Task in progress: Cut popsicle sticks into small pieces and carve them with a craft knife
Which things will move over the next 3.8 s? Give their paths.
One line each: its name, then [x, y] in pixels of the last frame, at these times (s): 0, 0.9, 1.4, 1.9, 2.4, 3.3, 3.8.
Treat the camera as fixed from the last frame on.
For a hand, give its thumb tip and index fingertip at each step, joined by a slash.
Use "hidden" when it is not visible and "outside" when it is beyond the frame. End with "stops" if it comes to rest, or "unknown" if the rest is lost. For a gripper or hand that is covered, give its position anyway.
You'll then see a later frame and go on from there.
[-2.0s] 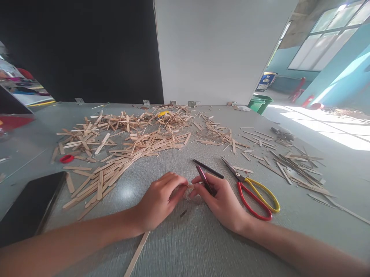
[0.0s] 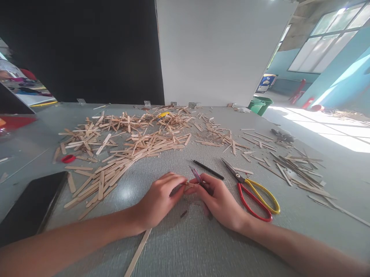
red and black craft knife: [201, 182] [202, 183] [201, 185] [203, 182] [201, 184] [199, 185] [211, 175]
small carved popsicle stick piece: [187, 185] [189, 185] [188, 184] [189, 184] [190, 187] [193, 185] [195, 184]
left hand: [185, 185]/[191, 185] [183, 185]/[189, 190] [181, 187]/[186, 194] [184, 183]/[189, 186] [185, 187]/[189, 190] [189, 190]/[186, 195] [185, 186]/[194, 190]
right hand: [192, 183]/[189, 189] [193, 184]/[189, 189] [191, 187]/[191, 195] [194, 183]/[191, 189] [192, 185]/[189, 192] [190, 190]/[192, 197] [202, 177]/[198, 180]

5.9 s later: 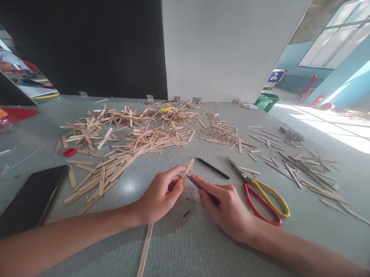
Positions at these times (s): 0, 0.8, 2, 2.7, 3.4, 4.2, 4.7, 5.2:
red and black craft knife: [204, 191] [203, 196] [202, 199] [215, 181] [217, 186] [214, 190] [221, 182] [216, 176]
small carved popsicle stick piece: [188, 168] [191, 172] [192, 175] [196, 183] [196, 187] [193, 188] [198, 183] [191, 168]
long wooden popsicle stick: [145, 249] [145, 249] [145, 249] [145, 249] [145, 249] [141, 250] [135, 249] [138, 244]
left hand: [187, 179]/[193, 176] [184, 177]/[194, 180] [185, 178]/[195, 176] [187, 184]/[197, 183] [186, 187]/[193, 190] [181, 185]/[184, 196] [189, 186]/[195, 187] [192, 175]/[190, 176]
right hand: [201, 191]/[190, 176] [201, 194]/[188, 178] [203, 195]/[189, 182] [202, 181]/[208, 194] [202, 184]/[208, 197] [200, 186]/[207, 198] [205, 178]/[204, 186] [207, 175]/[206, 184]

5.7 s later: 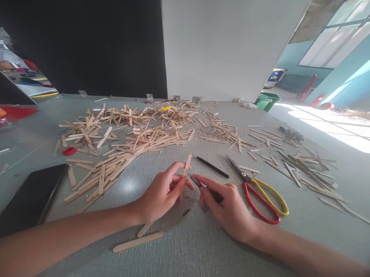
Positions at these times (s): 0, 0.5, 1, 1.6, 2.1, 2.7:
red and black craft knife: [206, 189] [206, 192] [203, 191] [202, 187] [205, 226] [205, 226]
small carved popsicle stick piece: [187, 165] [189, 169] [188, 167] [185, 160] [182, 155] [175, 135]
scissors with red and yellow handles: [258, 189] [258, 189] [258, 189] [258, 189] [266, 198] [297, 231]
left hand: [191, 178]/[190, 174] [190, 182]/[191, 181] [192, 178]/[190, 177] [187, 169]/[186, 166] [185, 170]/[185, 163] [184, 155]/[190, 143]
right hand: [201, 189]/[190, 179] [201, 190]/[190, 179] [200, 190]/[188, 177] [206, 185]/[197, 186] unknown

